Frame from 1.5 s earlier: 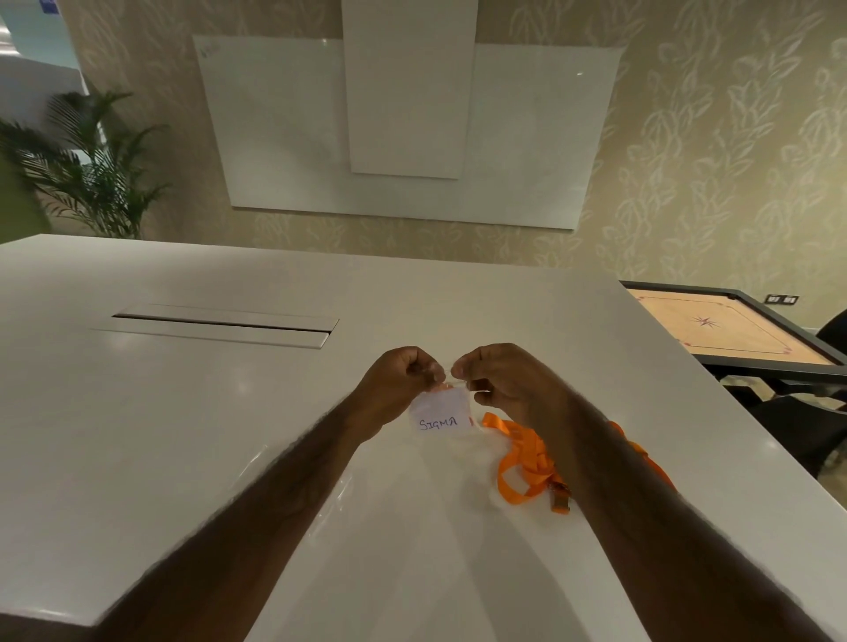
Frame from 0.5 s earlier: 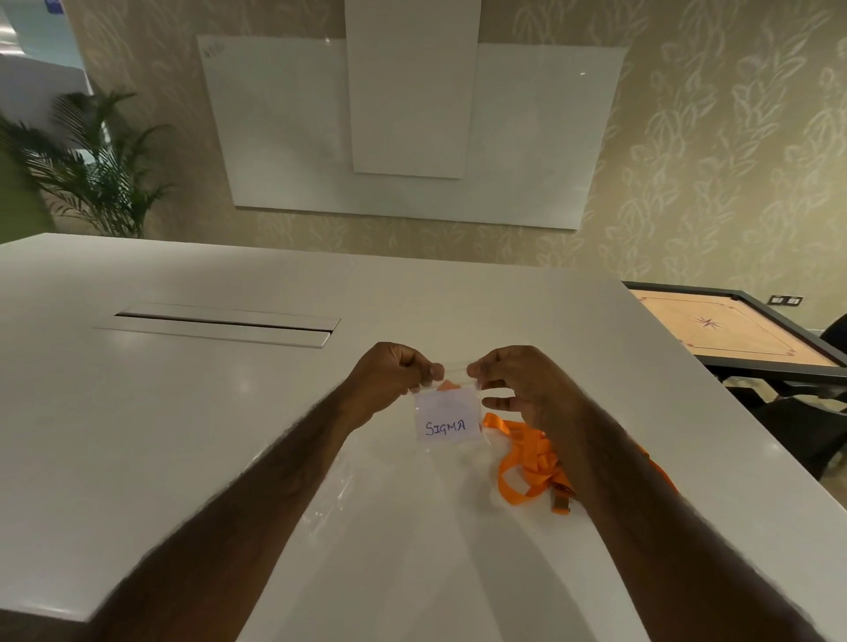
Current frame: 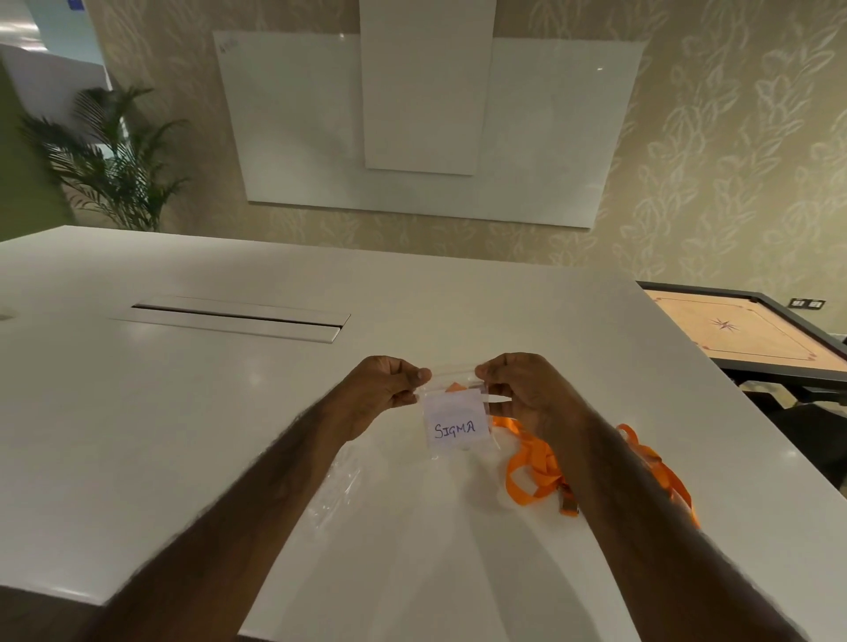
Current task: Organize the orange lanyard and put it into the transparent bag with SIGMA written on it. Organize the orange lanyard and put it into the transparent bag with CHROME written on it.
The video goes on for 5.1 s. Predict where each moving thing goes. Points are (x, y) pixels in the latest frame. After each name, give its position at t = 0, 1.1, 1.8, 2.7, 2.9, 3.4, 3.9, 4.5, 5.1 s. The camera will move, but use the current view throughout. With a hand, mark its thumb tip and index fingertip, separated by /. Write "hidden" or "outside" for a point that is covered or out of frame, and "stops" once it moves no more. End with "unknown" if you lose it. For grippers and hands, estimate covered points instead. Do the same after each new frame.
transparent bag with SIGMA card: (455, 416) (211, 414) (201, 430) stops
CHROME name card in clear holder: hidden hidden hidden (610, 459) (610, 459) (610, 459) (611, 461) (626, 419) (504, 416)
left hand: (426, 371)/(420, 381) (201, 371)/(198, 381) (191, 395)/(192, 404) (394, 369)/(381, 347) (482, 385)/(466, 358) (601, 446)/(572, 429) (595, 454)/(576, 424) (597, 415)/(593, 415) (491, 391)/(478, 394)
right hand: (476, 378)/(476, 376) (247, 392)/(251, 393) (242, 409)/(248, 413) (418, 386)/(429, 381) (507, 395)/(517, 385) (632, 455)/(631, 424) (627, 477)/(622, 433) (648, 423)/(661, 404) (531, 423)/(531, 391)

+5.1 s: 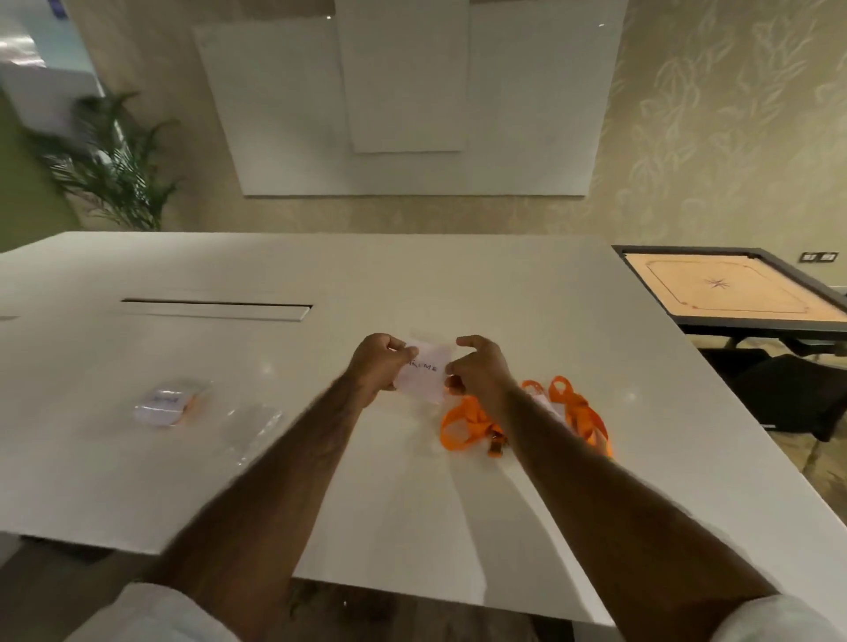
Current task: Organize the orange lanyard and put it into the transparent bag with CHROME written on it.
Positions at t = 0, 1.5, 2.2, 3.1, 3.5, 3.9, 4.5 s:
CHROME name card in clear holder: (426, 371) (380, 458) stops
orange lanyard with metal clip: hidden (469, 402) (469, 410) (537, 197) (511, 242) (501, 224) (525, 281)
left hand: (414, 350)/(406, 353) (420, 411)/(406, 411) (463, 378)/(469, 380) (484, 255)/(504, 255) (482, 217)/(497, 227) (500, 237)/(511, 242) (501, 234)/(528, 253)
right hand: (454, 376)/(458, 348) (489, 434)/(493, 431) (495, 402)/(489, 403) (629, 97)/(620, 92) (540, 288)/(528, 279) (537, 177)/(536, 175) (522, 232)/(525, 239)

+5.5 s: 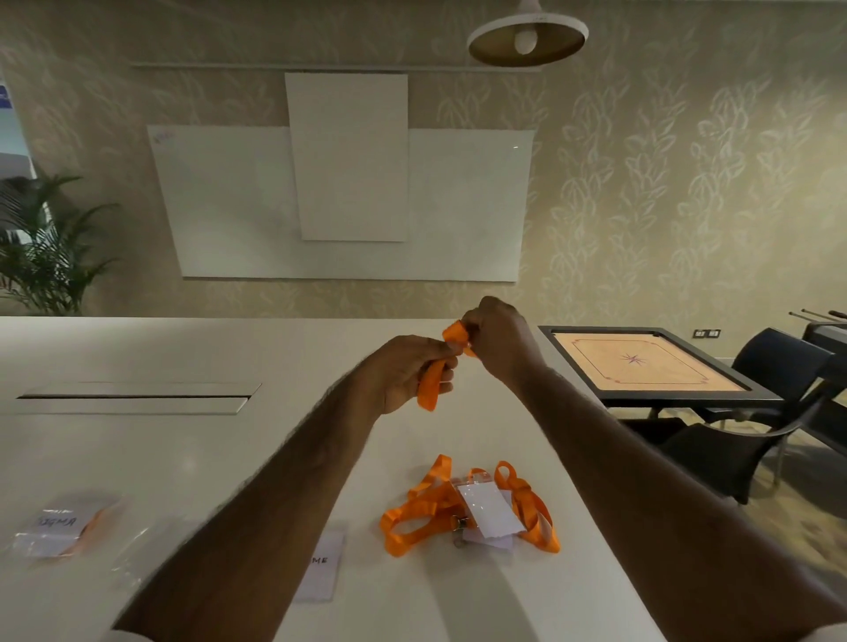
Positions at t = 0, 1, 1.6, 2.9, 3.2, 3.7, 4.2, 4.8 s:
orange lanyard with metal clip: (442, 360) (419, 360) (339, 443) (316, 568) (316, 560) stops
plain transparent zip bag: (152, 552) (152, 552) (152, 552) (152, 552) (152, 552) hidden hidden (177, 579)
left hand: (454, 346)/(457, 353) (430, 344)/(414, 347) (335, 431)/(333, 438) (292, 557)/(309, 522) (280, 550)/(299, 510) (169, 542)/(180, 502) (178, 559)/(183, 518) (177, 555)/(183, 516)
right hand: (472, 330)/(465, 339) (428, 358)/(423, 344) (354, 445)/(353, 440) (332, 537)/(329, 523) (328, 518)/(320, 514) (196, 548)/(217, 503) (184, 563)/(206, 529) (206, 542)/(224, 528)

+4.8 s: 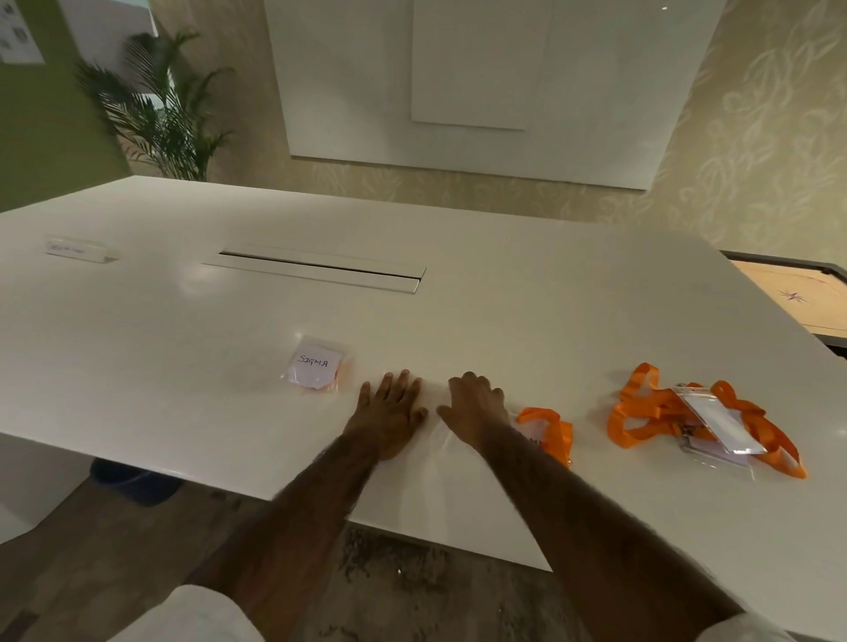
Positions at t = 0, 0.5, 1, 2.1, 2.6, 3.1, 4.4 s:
CHROME name card in clear holder: (532, 432) (532, 432) (532, 432) (532, 432) (532, 432) (532, 432) (517, 453)
plain transparent zip bag: (434, 426) (442, 413) (455, 388) (632, 315) (618, 285) (605, 300) (536, 302)
left hand: (421, 407)/(414, 376) (418, 384)/(414, 355) (458, 318)/(463, 326) (603, 293)/(592, 305) (636, 318)/(590, 258) (610, 333)/(587, 275) (539, 322)/(519, 281)
right hand: (445, 401)/(453, 392) (448, 377)/(446, 386) (482, 327)/(476, 336) (626, 304)/(633, 303) (631, 300)/(616, 299) (618, 302)/(603, 301) (519, 442)/(525, 408)

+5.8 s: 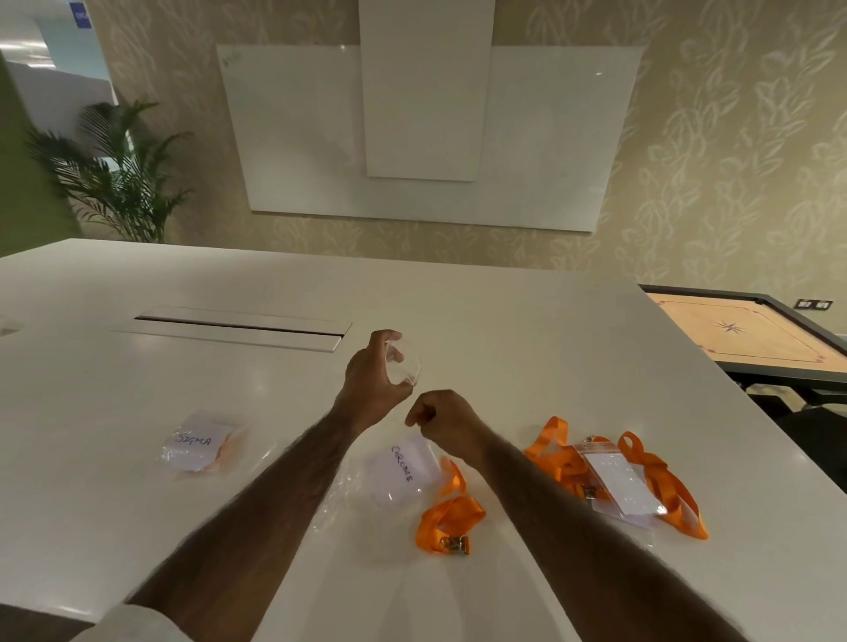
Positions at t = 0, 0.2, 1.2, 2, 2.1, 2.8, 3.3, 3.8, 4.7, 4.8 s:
CHROME name card in clear holder: (402, 469) (414, 443) (455, 351) (463, 354) (464, 354) (454, 351) (454, 357) (458, 362) (428, 366) (426, 367)
plain transparent zip bag: (402, 364) (401, 365) (423, 362) (443, 364) (443, 364) (441, 360) (450, 359) (456, 363) (433, 364) (430, 366)
left hand: (415, 382)/(396, 339) (411, 382)/(393, 340) (430, 392)/(415, 329) (463, 398)/(438, 320) (463, 399)/(439, 321) (459, 394)/(435, 315) (465, 383)/(440, 300) (477, 386)/(450, 298) (459, 390)/(426, 341) (459, 392)/(425, 340)
right hand: (440, 430)/(414, 427) (453, 412)/(430, 406) (482, 310)/(464, 308) (497, 312)/(474, 309) (493, 312)/(472, 310) (470, 348)/(466, 342) (451, 348)/(455, 350) (455, 359)/(452, 361) (457, 348)/(465, 352) (452, 386)/(462, 391)

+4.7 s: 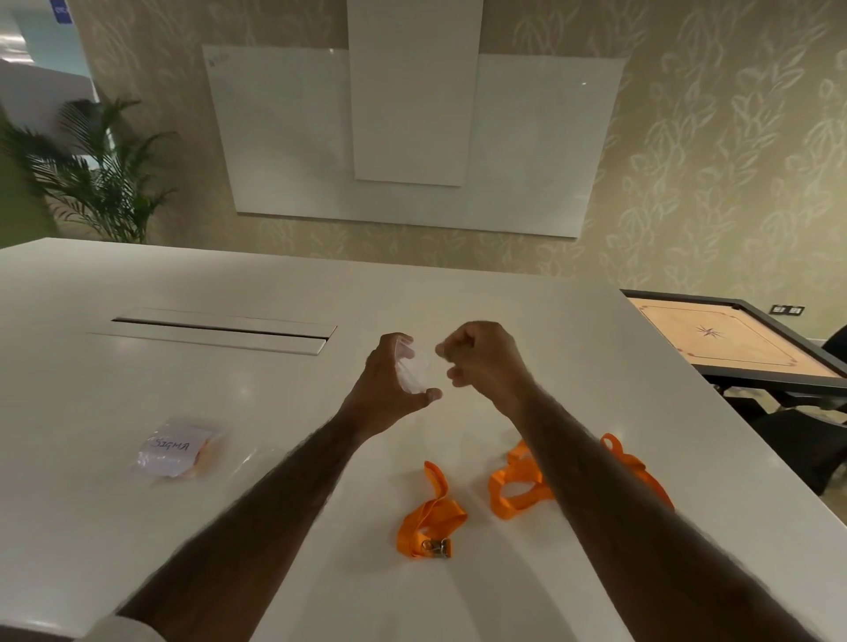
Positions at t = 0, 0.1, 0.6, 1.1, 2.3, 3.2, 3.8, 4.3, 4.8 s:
CHROME name card in clear holder: (410, 369) (408, 371) (423, 373) (405, 371) (406, 367) (429, 370) (438, 375) (440, 372) hidden
orange lanyard with metal clip: (431, 522) (431, 522) (431, 522) (431, 522) (455, 430) (436, 343) (438, 350) (437, 357) (444, 362)
plain transparent zip bag: (416, 368) (412, 369) (426, 371) (408, 371) (409, 365) (432, 366) (442, 369) (442, 366) (441, 356)
left hand: (441, 393)/(409, 344) (441, 396)/(408, 344) (451, 404)/(426, 344) (430, 402)/(405, 345) (431, 396)/(404, 339) (460, 387)/(440, 341) (462, 385)/(441, 338) (462, 381)/(439, 330) (468, 376)/(449, 331)
right hand: (439, 352)/(447, 355) (434, 389)/(444, 394) (440, 375)/(441, 374) (451, 366)/(453, 382) (469, 438)/(458, 421) (449, 341)/(451, 336) (450, 349)/(450, 351) (423, 340)/(438, 342) (450, 336)/(452, 342)

